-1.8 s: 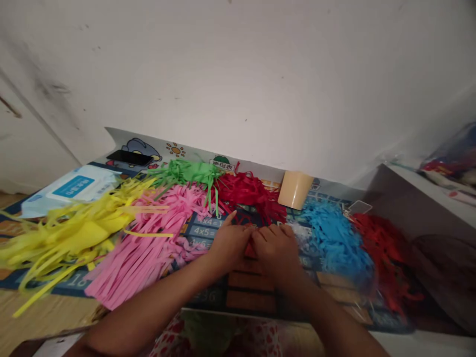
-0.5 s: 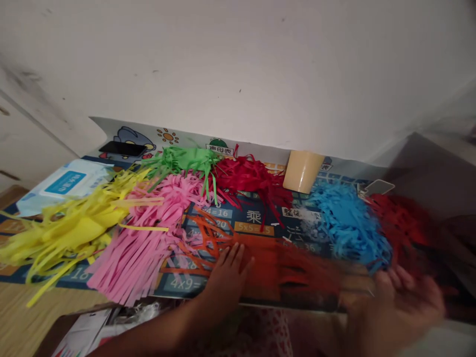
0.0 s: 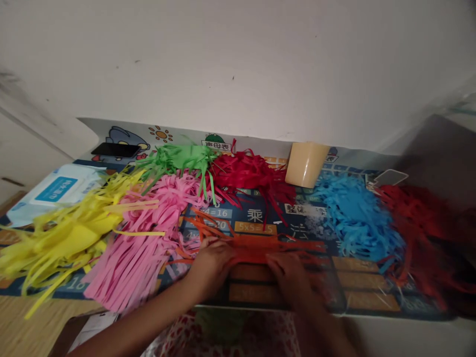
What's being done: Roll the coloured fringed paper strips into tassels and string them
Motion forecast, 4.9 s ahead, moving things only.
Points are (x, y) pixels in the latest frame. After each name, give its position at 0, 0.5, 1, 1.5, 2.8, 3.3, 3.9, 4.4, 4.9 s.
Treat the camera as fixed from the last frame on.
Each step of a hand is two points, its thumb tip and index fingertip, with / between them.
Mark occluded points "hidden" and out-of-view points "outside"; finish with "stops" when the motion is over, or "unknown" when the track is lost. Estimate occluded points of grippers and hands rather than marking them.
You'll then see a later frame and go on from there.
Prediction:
left hand: (236, 257)/(240, 258) (237, 240)/(232, 245) (239, 241)/(240, 240) (247, 255)/(243, 250) (240, 258)/(244, 258) (235, 252)/(234, 257) (234, 245)/(229, 250) (243, 255)/(240, 256) (243, 254)/(241, 251)
right hand: (270, 258)/(265, 261) (262, 242)/(265, 247) (268, 237)/(272, 238) (275, 246)/(272, 250) (273, 256)/(263, 255) (266, 253)/(268, 257) (265, 245)/(273, 251) (267, 249)/(267, 252) (253, 249)/(253, 250)

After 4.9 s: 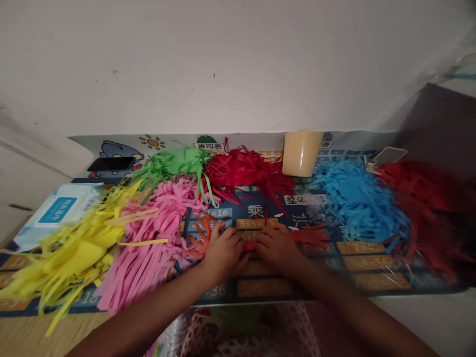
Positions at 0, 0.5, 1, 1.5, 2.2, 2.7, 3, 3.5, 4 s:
orange fringed paper strip: (250, 245) (252, 244) (253, 245) (249, 242) (254, 242) (240, 257) (235, 277) (247, 278) hidden
left hand: (247, 252)/(245, 250) (236, 246)/(237, 248) (236, 249)/(245, 252) (239, 246)/(245, 250) (241, 247)/(250, 248) unknown
right hand: (256, 246)/(257, 247) (268, 241)/(270, 242) (264, 246)/(264, 247) (256, 243)/(255, 245) (262, 242)/(265, 246) (246, 263)/(241, 265) (239, 290)/(238, 283) (244, 282)/(243, 283) (334, 227)/(332, 230)

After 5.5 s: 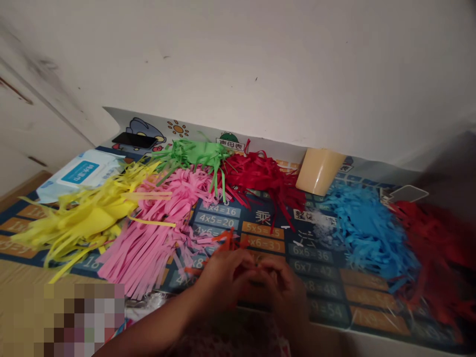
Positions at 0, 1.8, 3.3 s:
orange fringed paper strip: (242, 266) (268, 298) (241, 292)
thin white tie string: hidden (300, 279) (265, 263)
right hand: (264, 271)/(261, 266) (313, 293)/(308, 284) (275, 273)/(271, 280)

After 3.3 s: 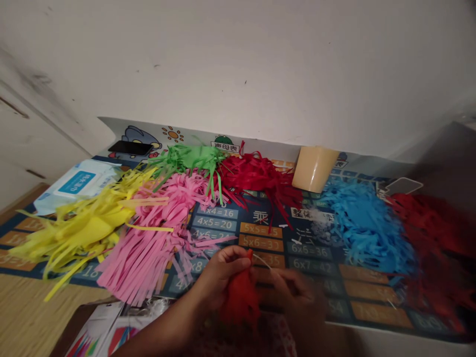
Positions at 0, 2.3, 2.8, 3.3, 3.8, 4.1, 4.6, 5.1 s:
orange fringed paper strip: (242, 293) hidden hidden (229, 319) stops
blue fringed paper strip: hidden (374, 213) (403, 208) (347, 180) (259, 216) (215, 213) (230, 234) (264, 256)
right hand: (273, 272)/(269, 278) (371, 209)/(375, 214) (419, 188)/(424, 193) (319, 169)/(321, 175) (258, 207)/(254, 207) (186, 263)/(201, 224) (262, 215)/(229, 210) (303, 275)/(320, 254)

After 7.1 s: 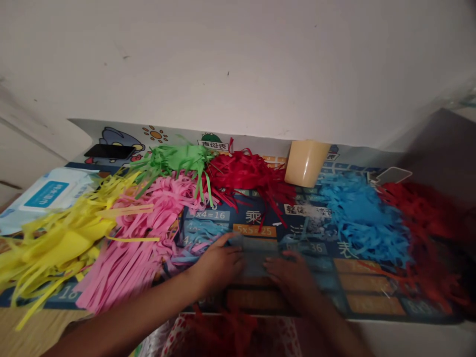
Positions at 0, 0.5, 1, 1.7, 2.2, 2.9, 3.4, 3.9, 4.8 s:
blue fringed paper strip: (255, 258) (254, 252) (253, 252) (264, 254) (255, 248) (254, 246) (260, 243) (256, 242) (255, 246)
right hand: (272, 271)/(262, 269) (270, 262)/(265, 265) (265, 243)/(270, 251) (292, 247)/(291, 242) (270, 257)/(265, 247) (268, 244)/(273, 249) (274, 250)/(273, 251) (265, 245)/(264, 246) (270, 242)/(274, 245)

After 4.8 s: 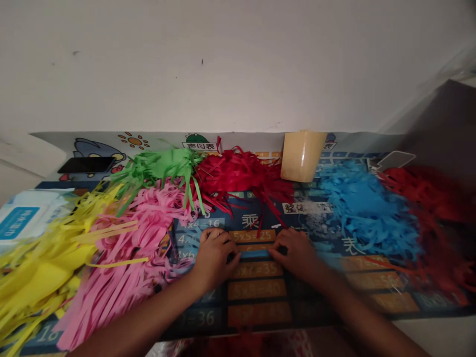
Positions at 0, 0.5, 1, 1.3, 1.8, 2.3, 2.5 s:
blue fringed paper strip: (254, 255) (256, 255) (256, 259) (256, 261) (255, 260) (261, 260) (268, 286)
left hand: (238, 251)/(237, 254) (248, 257)/(247, 259) (238, 262)/(245, 262) (241, 267)/(244, 268) (240, 263)/(249, 260) (255, 259)/(260, 263) (253, 302)/(264, 295)
right hand: (270, 248)/(275, 251) (265, 251)/(265, 254) (270, 255)/(268, 258) (273, 258)/(274, 260) (271, 256)/(268, 258) (267, 261)/(267, 263) (268, 292)/(262, 301)

